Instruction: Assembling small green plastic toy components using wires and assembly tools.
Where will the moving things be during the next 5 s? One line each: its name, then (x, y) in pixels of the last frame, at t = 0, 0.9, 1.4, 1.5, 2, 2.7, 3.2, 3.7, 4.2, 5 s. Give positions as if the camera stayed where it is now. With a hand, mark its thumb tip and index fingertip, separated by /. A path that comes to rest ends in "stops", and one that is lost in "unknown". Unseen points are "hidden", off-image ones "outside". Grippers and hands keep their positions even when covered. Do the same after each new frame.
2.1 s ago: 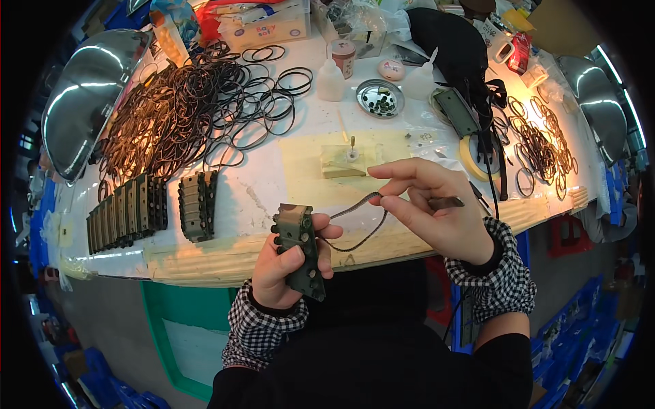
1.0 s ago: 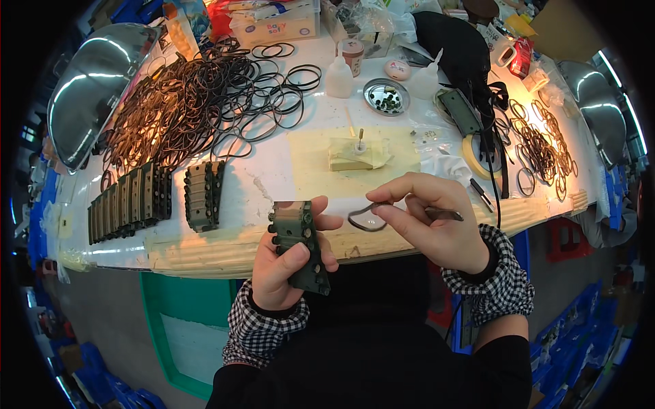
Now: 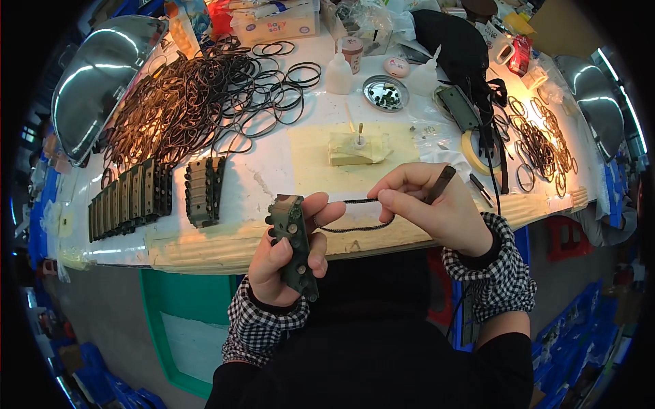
green toy tank chassis: (293, 246) (337, 235) (337, 233) (337, 233) (338, 230) (339, 233) (338, 228) (337, 226) (329, 221) (328, 225)
black rubber track loop: (356, 215) (355, 238) (344, 234) (342, 232) (339, 223) (331, 215) (338, 215) (335, 215) (352, 214) (350, 218)
metal tweezers: (438, 186) (421, 200) (412, 208) (409, 210) (405, 213) (388, 257) (410, 211) (404, 229) (418, 224) (415, 234)
left hand: (277, 243)/(317, 193) (331, 224)/(347, 203) (334, 226)/(344, 206) (333, 224)/(344, 208) (332, 224)/(341, 207) (326, 217)/(342, 206) (331, 213)/(343, 197) (322, 213)/(334, 198) (339, 216)/(339, 190) (335, 219)/(335, 194)
right hand: (384, 196)/(375, 198) (374, 218)/(367, 204) (363, 212)/(365, 210) (361, 212)/(362, 211) (362, 219)/(365, 210) (356, 215)/(353, 204) (359, 216)/(353, 206) (359, 213)/(352, 202) (365, 212)/(360, 211) (365, 223)/(366, 225)

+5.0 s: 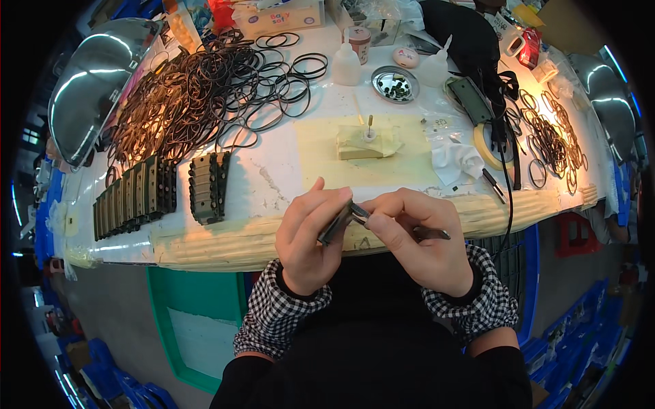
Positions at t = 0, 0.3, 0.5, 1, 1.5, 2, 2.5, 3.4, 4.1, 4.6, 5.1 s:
green toy tank chassis: (337, 222) (333, 218) (333, 219) (332, 221) (326, 219) (321, 220) (318, 219) (321, 220) (305, 220) stops
black rubber track loop: (359, 215) (335, 223) (331, 217) (329, 217) (327, 218) (323, 220) (321, 218) (340, 209) (322, 225) (318, 226) (313, 227)
metal tweezers: (428, 233) (411, 252) (411, 257) (402, 266) (409, 267) (443, 370) (445, 368) (403, 227) (361, 277) (349, 283) (345, 288)
left hand: (344, 216)/(343, 191) (327, 215)/(344, 185) (326, 217)/(340, 186) (320, 215)/(338, 192) (319, 216)/(333, 196) (314, 217)/(327, 197) (311, 217)/(326, 194) (343, 221)/(334, 203) (306, 225)/(326, 212) (299, 226)/(323, 216) (297, 219)/(318, 219)
right hand: (376, 221)/(376, 223) (364, 219)/(358, 196) (366, 219)/(356, 197) (367, 225)/(352, 204) (356, 233)/(359, 214) outside/(396, 389) outside/(400, 399) (349, 224)/(360, 227) (325, 242)/(338, 242) (320, 243)/(332, 244) (312, 248)/(327, 247)

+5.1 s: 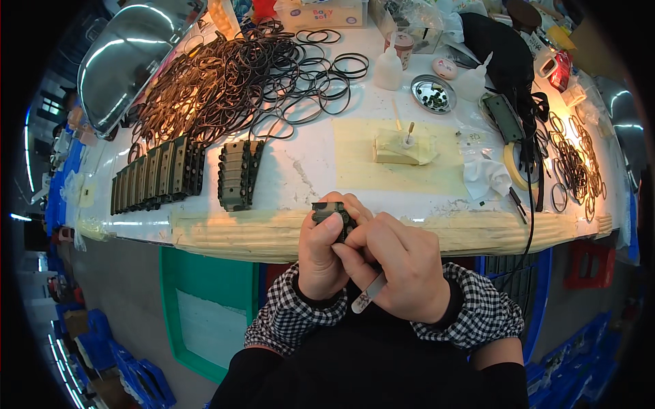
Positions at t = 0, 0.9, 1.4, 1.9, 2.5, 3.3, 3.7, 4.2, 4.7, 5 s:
black rubber track loop: (347, 226) (343, 215) (344, 212) (345, 211) (341, 211) (343, 206) (337, 212) (337, 221) (349, 226) (355, 217)
metal tweezers: (372, 289) (415, 275) (406, 288) (409, 290) (419, 279) (416, 259) (411, 275) (415, 278) (425, 277) (429, 238)
left hand: (331, 216)/(352, 219) (304, 184)/(325, 187) (308, 182)/(326, 180) (303, 176)/(323, 179) (305, 172)/(325, 174) (304, 177)/(323, 176) (298, 183)/(317, 181) (298, 203)/(320, 200) (330, 220)/(335, 213) (356, 227)/(347, 216)
right hand: (343, 247)/(359, 247) (375, 254)/(374, 243) (382, 256)/(382, 246) (380, 258)/(378, 249) (374, 257)/(372, 250) (374, 246)/(382, 234) (373, 250)/(375, 239) (378, 256)/(383, 246) (371, 247)/(379, 230) (368, 229)/(367, 218)

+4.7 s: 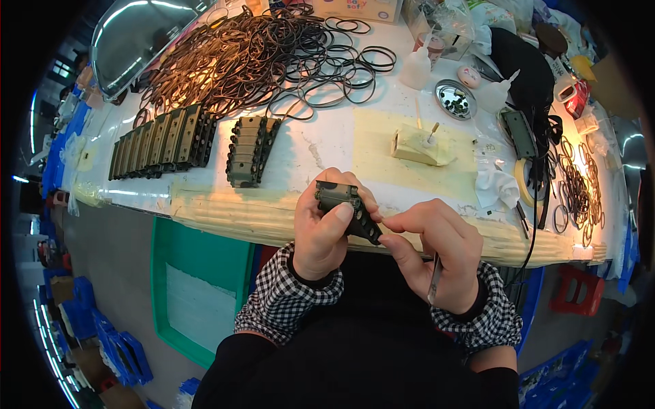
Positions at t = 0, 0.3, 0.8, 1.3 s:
metal tweezers: (435, 276) (442, 239) (441, 233) (436, 244)
left hand: (346, 208)/(351, 201) (370, 218)/(363, 206) (370, 219)/(365, 205) (365, 218)/(359, 205)
right hand: (384, 240)/(395, 224) (383, 221)/(384, 210) (384, 221)/(382, 209) (380, 220)/(380, 214)

